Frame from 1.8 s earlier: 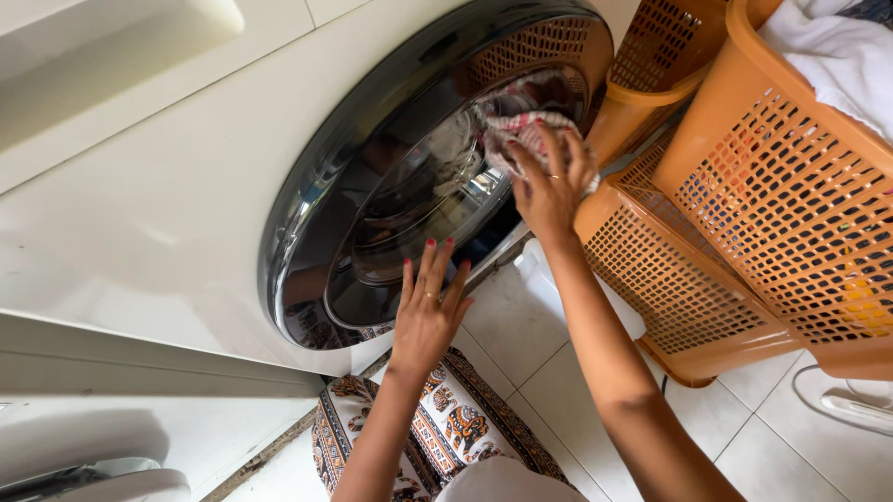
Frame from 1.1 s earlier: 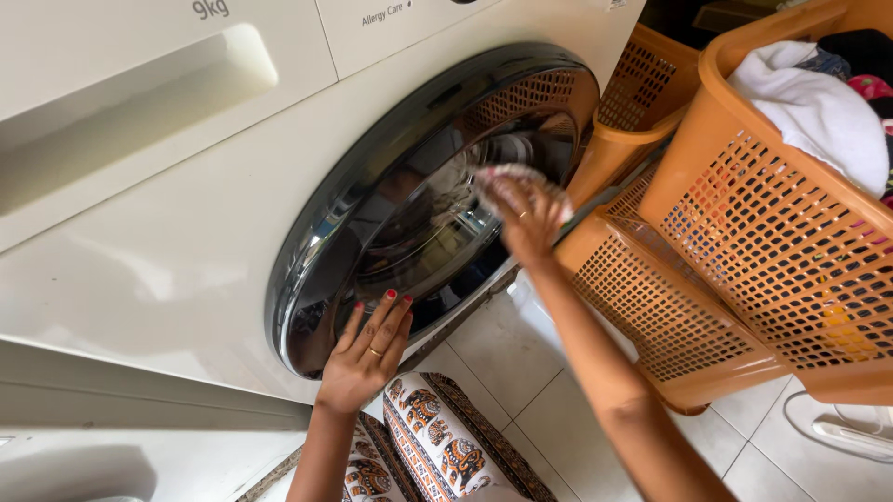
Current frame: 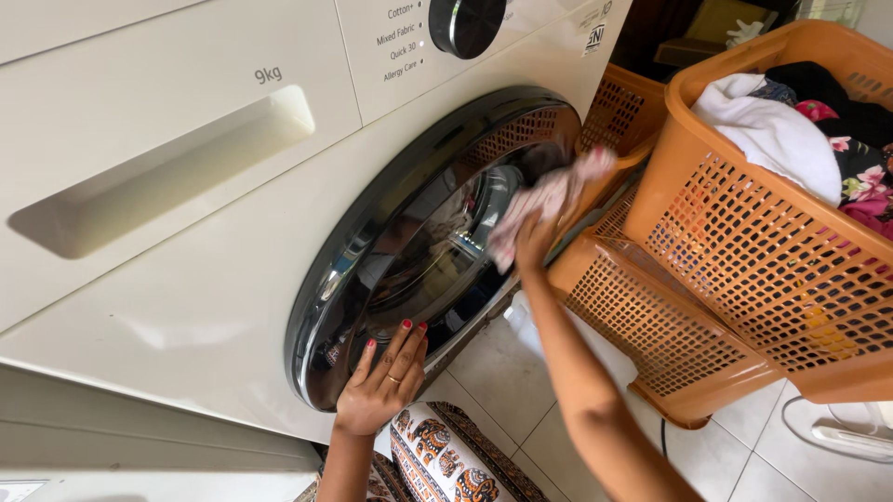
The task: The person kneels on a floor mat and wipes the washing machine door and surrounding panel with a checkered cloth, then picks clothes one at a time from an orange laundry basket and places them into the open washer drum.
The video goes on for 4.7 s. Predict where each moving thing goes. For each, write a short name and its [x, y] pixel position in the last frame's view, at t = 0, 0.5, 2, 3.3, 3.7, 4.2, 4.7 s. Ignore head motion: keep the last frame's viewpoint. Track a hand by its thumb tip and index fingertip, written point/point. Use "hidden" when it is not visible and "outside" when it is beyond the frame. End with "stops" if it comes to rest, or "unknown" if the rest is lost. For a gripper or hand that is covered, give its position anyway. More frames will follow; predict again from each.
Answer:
red and white checkered cloth: [544, 199] [441, 270] [573, 162] [448, 303] [459, 209] [397, 286] [575, 168]
left hand: [416, 356]/[419, 337] [417, 351]/[421, 333] [406, 359]/[396, 332] [411, 363]/[405, 335] [417, 379]/[401, 338] [394, 348]/[397, 324] [448, 299]/[458, 275]
right hand: [539, 207]/[565, 186] [437, 283]/[433, 260] [541, 161]/[562, 133] [443, 288]/[442, 272] [416, 215]/[430, 188] [390, 314]/[388, 295] [546, 181]/[553, 169]

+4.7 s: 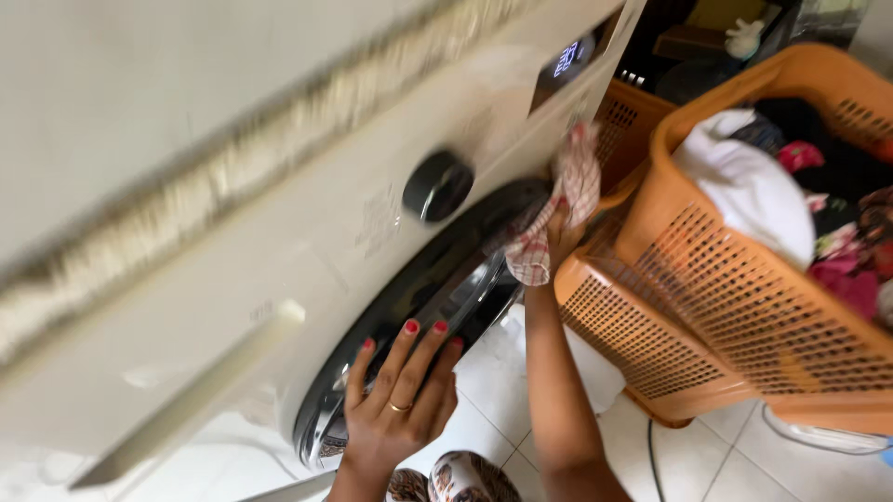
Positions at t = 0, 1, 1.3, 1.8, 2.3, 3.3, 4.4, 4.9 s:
red and white checkered cloth: [565, 195] [600, 124] [293, 156] [508, 305] [449, 266] [402, 275] [593, 238] [646, 314]
left hand: [439, 373]/[447, 350] [388, 445]/[336, 375] [73, 294]/outside [79, 215]/[119, 147] outside/[37, 90] outside/[78, 133] outside/[93, 155] [525, 299]/[530, 233]
right hand: [537, 208]/[544, 195] [590, 110]/[599, 103] [324, 181]/[341, 55] [502, 336]/[549, 220] [444, 310]/[495, 181] [394, 305]/[435, 189] [576, 256]/[635, 162] [678, 331]/[662, 300]

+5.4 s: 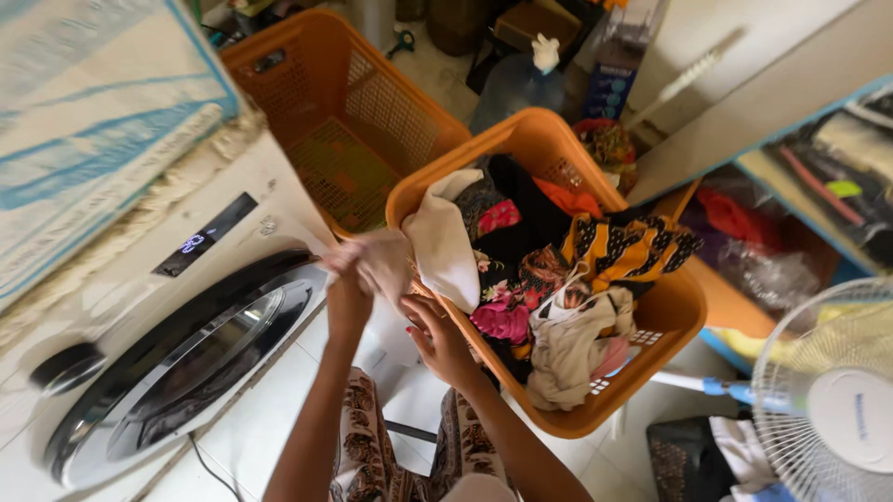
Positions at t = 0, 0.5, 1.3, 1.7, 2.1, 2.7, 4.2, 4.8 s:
red and white checkered cloth: [380, 262] [370, 229] [344, 284] [341, 287] [349, 298] [385, 349] [496, 478] [502, 489]
empty orange laundry basket: [342, 125] [342, 125] [342, 125] [353, 111] [345, 35] hidden outside [631, 495]
left hand: [364, 283]/[360, 256] [361, 213]/[364, 200] [329, 316]/[325, 298] [327, 326]/[327, 299] [336, 332]/[336, 296] [376, 336]/[369, 306] [502, 410]/[495, 382] [483, 411]/[481, 386]
right hand: [414, 330]/[406, 304] [445, 376]/[440, 361] [362, 240]/[354, 226] [342, 185]/[341, 174] [378, 43]/[388, 24] unknown

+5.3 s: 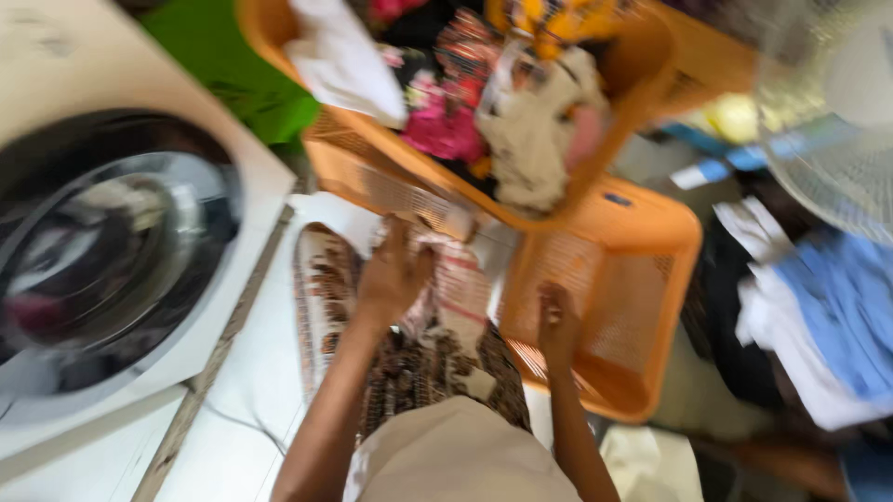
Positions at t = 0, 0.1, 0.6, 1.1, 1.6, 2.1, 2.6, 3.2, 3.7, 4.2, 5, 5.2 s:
red and white checkered cloth: [449, 282] [419, 272] [338, 218] [320, 145] [324, 151] [309, 156] stops
orange laundry basket full of clothes: [460, 91] [460, 91] [460, 91] [460, 91] [487, 67] [496, 92] [488, 76] [444, 121] stops
white garment: [342, 63] [342, 63] [342, 63] [342, 63] [342, 63] [342, 63] [342, 63] [342, 63] [440, 238] [408, 218] [285, 229] [258, 243]
left hand: [418, 253]/[403, 224] [385, 243]/[371, 223] [335, 204]/[321, 182] [342, 127]/[325, 120] [322, 153]/[314, 129] [288, 134]/[290, 127] [329, 151]/[323, 115] [396, 278]/[357, 249] [397, 259]/[365, 213] [432, 270]/[407, 205] [278, 234]/[282, 196] [284, 263]/[245, 214]
right hand: [538, 298]/[544, 283] [531, 265]/[539, 244] [354, 209]/[339, 179] [450, 196]/[463, 162] [441, 197]/[431, 172] [517, 247]/[497, 224] [516, 225]/[502, 206] [564, 195]/[549, 188] [460, 227]/[455, 190] [454, 181]/[456, 164] [366, 264]/[345, 164] [324, 263]/[302, 197]

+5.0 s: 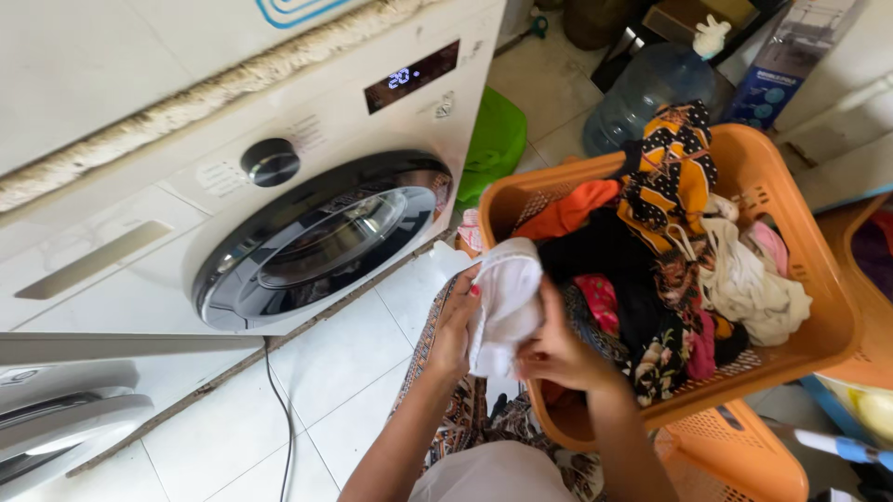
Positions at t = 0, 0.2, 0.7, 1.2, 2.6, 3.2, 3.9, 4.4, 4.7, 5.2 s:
white garment: [502, 304] [476, 302] [537, 37] [548, 135] stops
black garment: [600, 254] [600, 254] [600, 254] [600, 254] [588, 222] [697, 174] [560, 141] [592, 217] [605, 291] [594, 289]
left hand: [480, 297]/[490, 267] [475, 323]/[458, 265] [466, 312]/[460, 263] [565, 281]/[565, 240] [592, 183]/[617, 126] [694, 181]/[696, 30] [537, 72]/[576, 65] [565, 226]/[558, 189] [619, 308]/[634, 260] [570, 261]/[588, 250]
right hand: [530, 360]/[551, 271] [483, 331]/[497, 272] [550, 129]/[568, 75] [607, 323]/[635, 308] [551, 271]/[613, 200] [815, 136]/[787, 117] [644, 230]/[672, 192] [672, 242]/[715, 182] [614, 306]/[647, 270] [696, 288]/[720, 275]

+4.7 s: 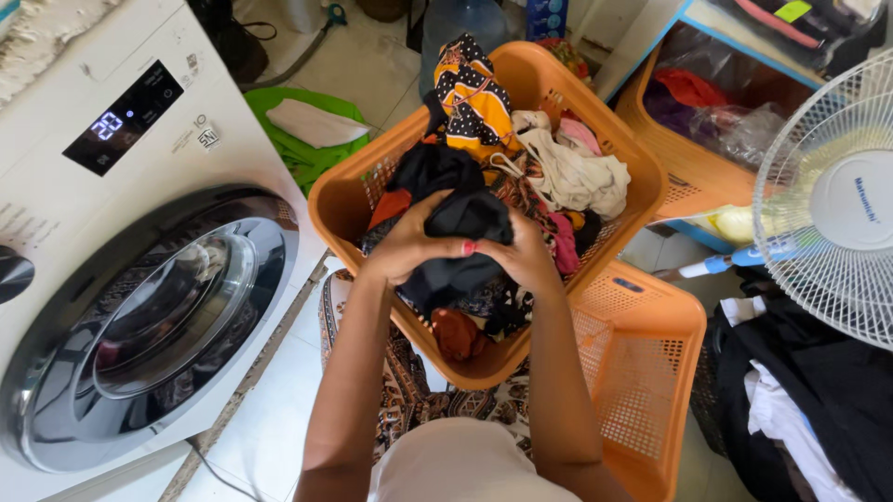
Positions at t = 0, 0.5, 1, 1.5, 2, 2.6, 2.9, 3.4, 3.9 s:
black garment: [460, 237] [451, 239] [424, 246] [468, 242] [472, 229] [469, 236] [446, 242] [424, 232] [619, 192]
left hand: [465, 247]/[464, 199] [412, 226]/[428, 208] [405, 235]/[418, 204] [459, 217]/[428, 203] [419, 237]/[433, 221] [422, 227]/[427, 203] [430, 237]/[429, 204] [454, 248]/[448, 207] [404, 208]/[394, 143]
right hand: [474, 246]/[489, 202] [517, 200]/[531, 180] [442, 263]/[437, 252] [516, 181]/[519, 189] [543, 183]/[536, 191] [533, 199]/[501, 201] [488, 235]/[494, 222] [461, 254]/[456, 243] [824, 152]/[828, 144]

